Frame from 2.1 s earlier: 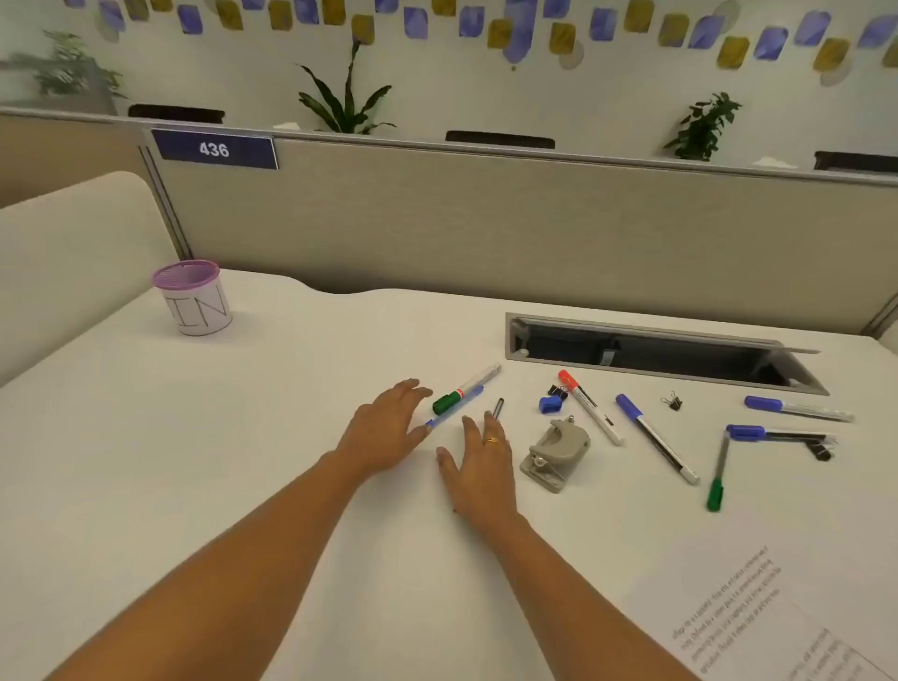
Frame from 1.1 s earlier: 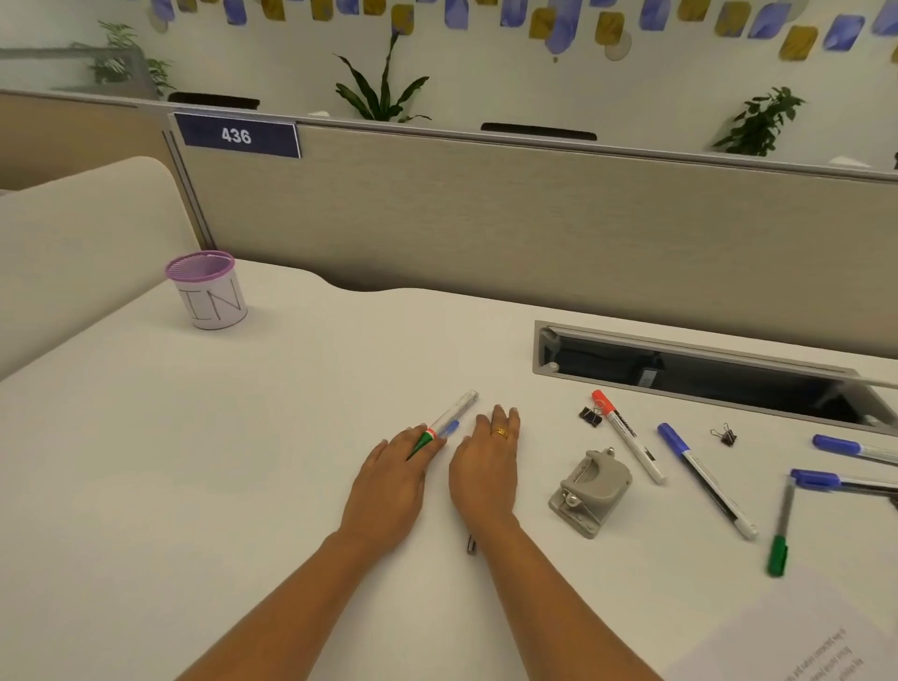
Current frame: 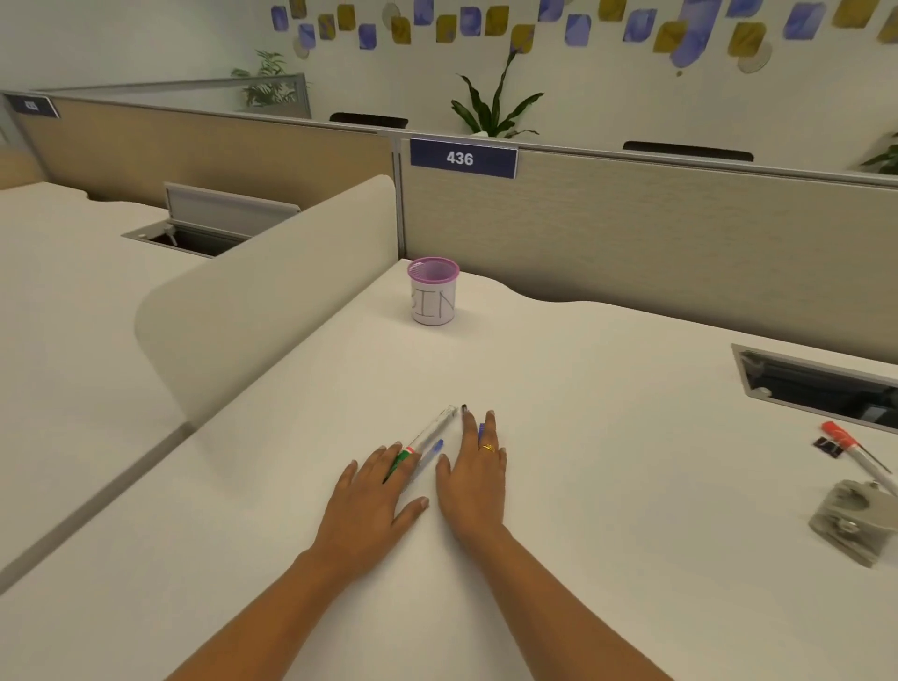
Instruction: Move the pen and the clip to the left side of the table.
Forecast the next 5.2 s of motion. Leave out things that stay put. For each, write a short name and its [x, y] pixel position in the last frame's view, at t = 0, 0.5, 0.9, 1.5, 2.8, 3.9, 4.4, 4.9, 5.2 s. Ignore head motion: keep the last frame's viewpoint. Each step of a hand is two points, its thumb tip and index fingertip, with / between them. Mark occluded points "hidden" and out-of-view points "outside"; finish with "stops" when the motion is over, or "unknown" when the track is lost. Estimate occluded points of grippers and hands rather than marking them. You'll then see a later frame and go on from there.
white pen with green cap: [421, 441] [327, 416] [325, 413] [306, 424] hidden hidden [310, 425] [310, 425] [327, 411]
thin blue pen: [428, 455] [325, 442] [321, 439] [267, 466] hidden hidden [284, 456] [284, 456] [256, 475]
silver and black pencil: [464, 410] [329, 473] [329, 447] [336, 399] hidden hidden [355, 417] [355, 417] [345, 389]
small blue sharpener: [481, 433] [345, 421] [359, 417] [344, 413] hidden hidden [354, 411] stops
black binder clip: [828, 447] [828, 447] [828, 447] [828, 447] [831, 447] [723, 442] [497, 441] [368, 440] [344, 438]
red-capped marker: [862, 458] [862, 458] [862, 458] [862, 458] [862, 458] [817, 404] [548, 425] [414, 418] [368, 409]
blue-capped marker: outside outside outside outside outside [853, 424] [580, 467] [421, 457] [378, 439]
left hand: [422, 490]/[414, 440] [304, 452]/[312, 415] [294, 448]/[307, 414] [351, 445]/[349, 408] [828, 451]/[822, 432] [714, 441]/[723, 412] [489, 441]/[501, 416] [352, 458]/[365, 422] [345, 446]/[342, 403]
right hand: [448, 448]/[468, 403] [340, 417]/[360, 382] [330, 454]/[363, 424] [368, 453]/[385, 425] outside [829, 431]/[839, 418] [547, 442]/[561, 449] [412, 418]/[428, 426] [402, 424]/[426, 406]

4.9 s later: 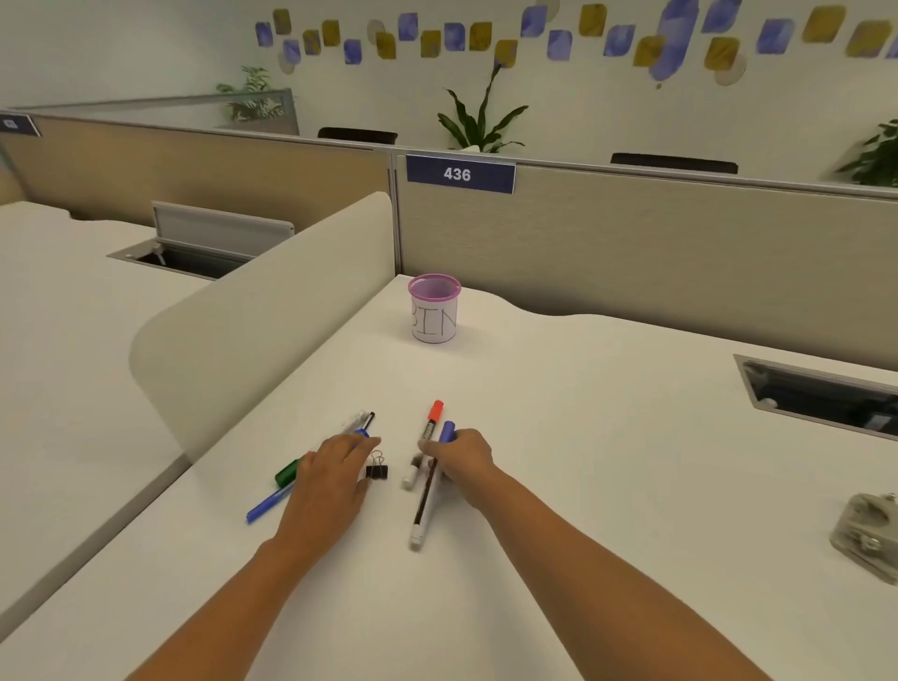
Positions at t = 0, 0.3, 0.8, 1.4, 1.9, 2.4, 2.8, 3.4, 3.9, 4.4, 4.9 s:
white pen with green cap: [312, 455] [332, 439] [320, 438] [305, 451] stops
thin blue pen: [281, 496] [260, 511] [271, 501] [286, 489] stops
silver and black pencil: [365, 424] [355, 421] [339, 426] [304, 471] stops
black binder clip: [376, 469] [352, 468] [342, 468] stops
red-capped marker: [424, 444] [375, 436] [367, 436] stops
blue-capped marker: [432, 484] [387, 467] [371, 470] stops
left hand: [360, 488]/[372, 450] [353, 476]/[348, 431] [320, 467]/[334, 429] [463, 495]/[468, 458] [776, 558]/[767, 515] outside outside outside outside outside outside
right hand: [421, 444]/[438, 451] [411, 451]/[434, 430] [369, 475]/[377, 442] [477, 504]/[484, 469] [805, 560]/[801, 531] outside outside outside outside outside outside

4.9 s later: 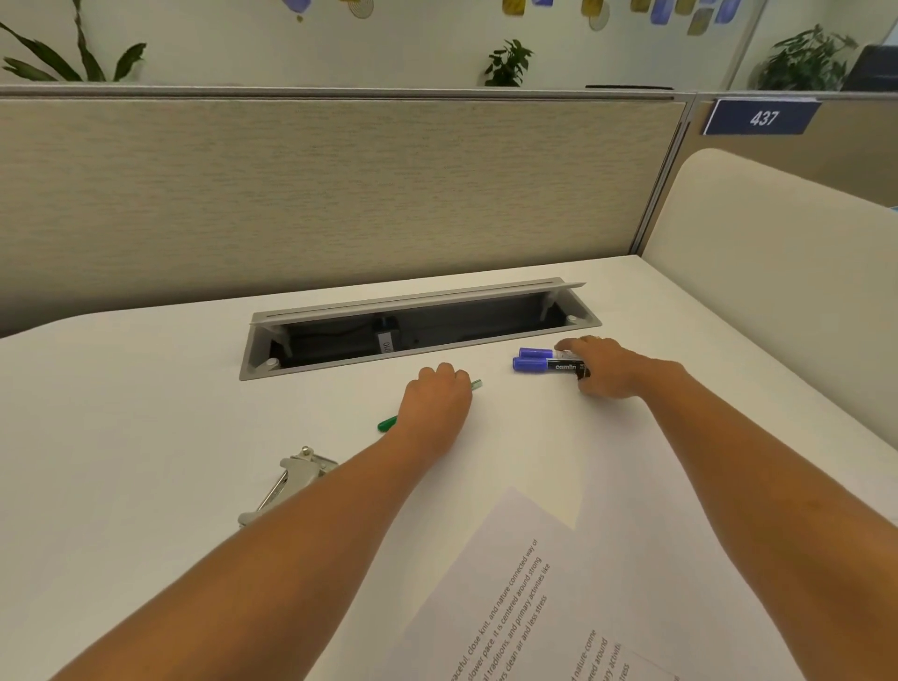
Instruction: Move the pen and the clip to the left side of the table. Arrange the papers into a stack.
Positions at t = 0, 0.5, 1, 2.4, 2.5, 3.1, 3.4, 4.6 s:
thin green pen: [429, 406] [437, 404] [408, 338] outside outside outside outside hidden
blue-capped marker: [558, 365] [551, 363] [495, 343] outside outside outside stops
blue-capped marker: [560, 354] [548, 353] [505, 334] outside outside outside outside outside
black binder clip: [584, 372] [568, 370] [512, 372] outside outside outside stops
left hand: [455, 394]/[458, 369] [465, 400]/[467, 372] [383, 347]/[396, 332] outside outside outside outside outside
right hand: [577, 380]/[555, 342] [561, 370]/[562, 348] [508, 364]/[516, 352] outside outside outside outside outside

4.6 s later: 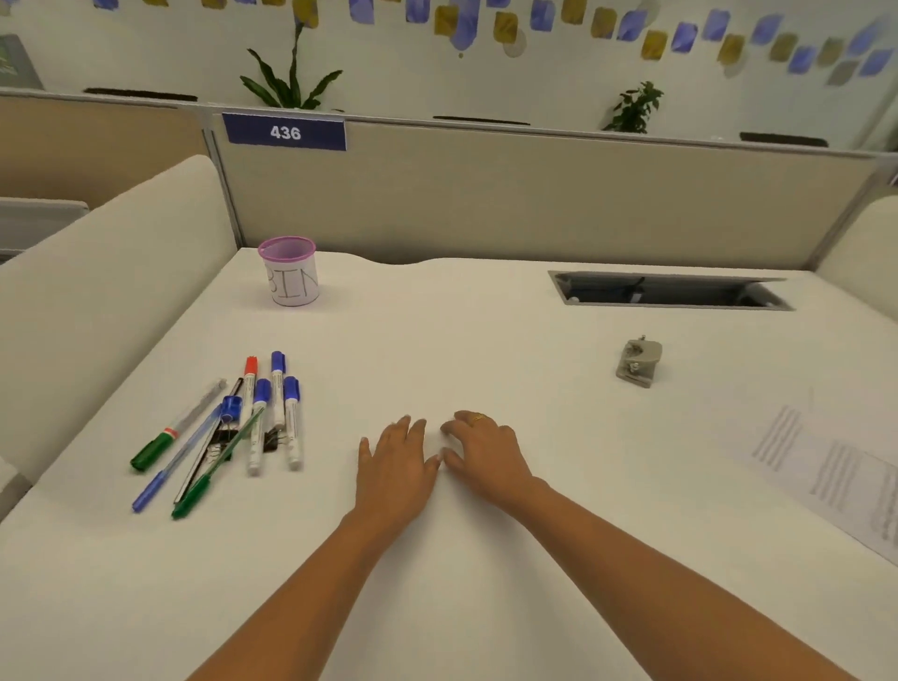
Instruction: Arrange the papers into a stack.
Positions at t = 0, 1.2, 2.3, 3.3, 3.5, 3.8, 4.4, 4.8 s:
printed paper sheet: [828, 470] [842, 499] [796, 492] [805, 483] [802, 478] [795, 462] [755, 458] [758, 451]
printed paper sheet: [859, 414] [859, 414] [859, 414] [878, 462] [876, 445] [798, 355] [750, 418] [746, 431]
left hand: [434, 445]/[419, 409] [779, 486]/[715, 452] [789, 470]/[732, 426] [769, 457]/[747, 433] [756, 451]/[751, 429] [754, 433]/[749, 415] [743, 432]/[757, 421] [748, 422]/[762, 413]
right hand: [445, 443]/[443, 420] [877, 498]/[864, 486] [815, 488]/[799, 457] outside outside outside outside outside

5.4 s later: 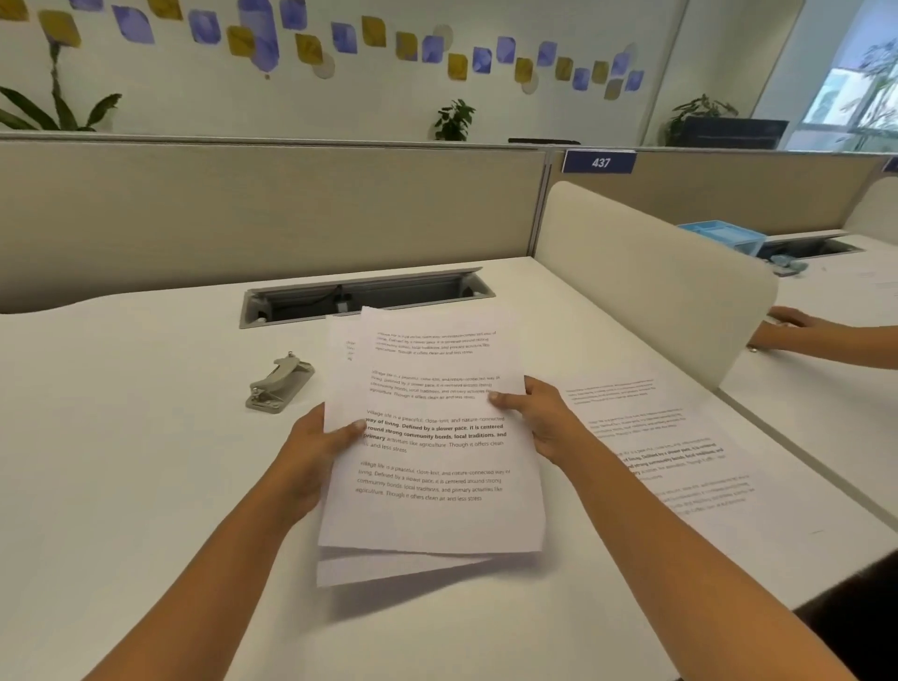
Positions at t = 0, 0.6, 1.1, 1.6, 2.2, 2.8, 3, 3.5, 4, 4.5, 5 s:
printed paper sheet: [407, 463] [421, 561] [414, 561] [410, 562] [393, 563] [354, 553] [306, 569] [228, 609] [200, 436] [197, 386] [208, 360]
printed paper sheet: [435, 428] [443, 438] [442, 444] [436, 443] [421, 437] [301, 420] [248, 414] [240, 436] [187, 424] [173, 377] [178, 359]
printed paper sheet: [666, 456] [646, 451] [606, 451] [601, 445] [575, 293] [368, 374] [253, 382] outside hidden hidden hidden
left hand: [365, 419]/[373, 405] [377, 439]/[380, 419] [377, 444]/[377, 424] [370, 444]/[370, 426] [355, 443]/[355, 423] [302, 422]/[309, 403] [260, 419]/[274, 403] [188, 446]/[196, 421] [105, 440]/[159, 410] [119, 408]/[119, 368] [129, 376]/[135, 354]
right hand: [486, 399]/[485, 386] [527, 415]/[536, 405] [605, 438]/[657, 406] [606, 444]/[643, 433] [595, 258]/[595, 245] [476, 384]/[474, 381] [431, 401]/[429, 401] [357, 389]/[349, 378] [309, 393]/[306, 374] [280, 374]/[288, 344] [265, 371]/[274, 348]

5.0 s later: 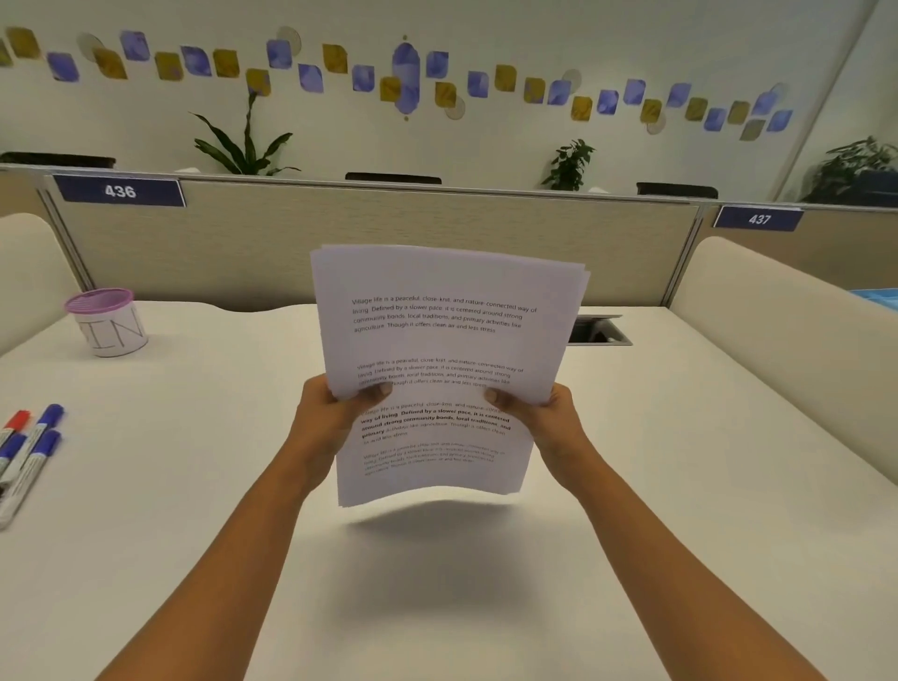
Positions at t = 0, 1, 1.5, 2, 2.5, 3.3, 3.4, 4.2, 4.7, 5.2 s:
printed paper sheet: [441, 382] [445, 403] [398, 335] [444, 370] [431, 440] [439, 432] [439, 433] [419, 398] [468, 366] [455, 366]
printed paper sheet: [441, 382] [445, 403] [398, 335] [444, 370] [431, 440] [439, 432] [439, 433] [419, 398] [468, 366] [455, 366]
printed paper sheet: [441, 382] [445, 403] [398, 335] [444, 370] [431, 440] [439, 432] [439, 433] [419, 398] [468, 366] [455, 366]
left hand: [391, 387]/[391, 369] [403, 428]/[397, 412] [383, 397]/[382, 374] [308, 416]/[300, 390] [344, 444]/[338, 426] [352, 426]/[348, 407] [354, 432]/[350, 415] [353, 402]/[350, 394] [355, 410]/[338, 384] [402, 381]/[394, 353]
right hand: [481, 397]/[486, 379] [484, 424]/[488, 405] [487, 450]/[488, 425] [543, 399]/[539, 391] [530, 428]/[525, 415] [534, 418]/[534, 405] [534, 423]/[533, 410] [488, 461]/[500, 491] [535, 389]/[524, 375] [540, 370]/[523, 360]

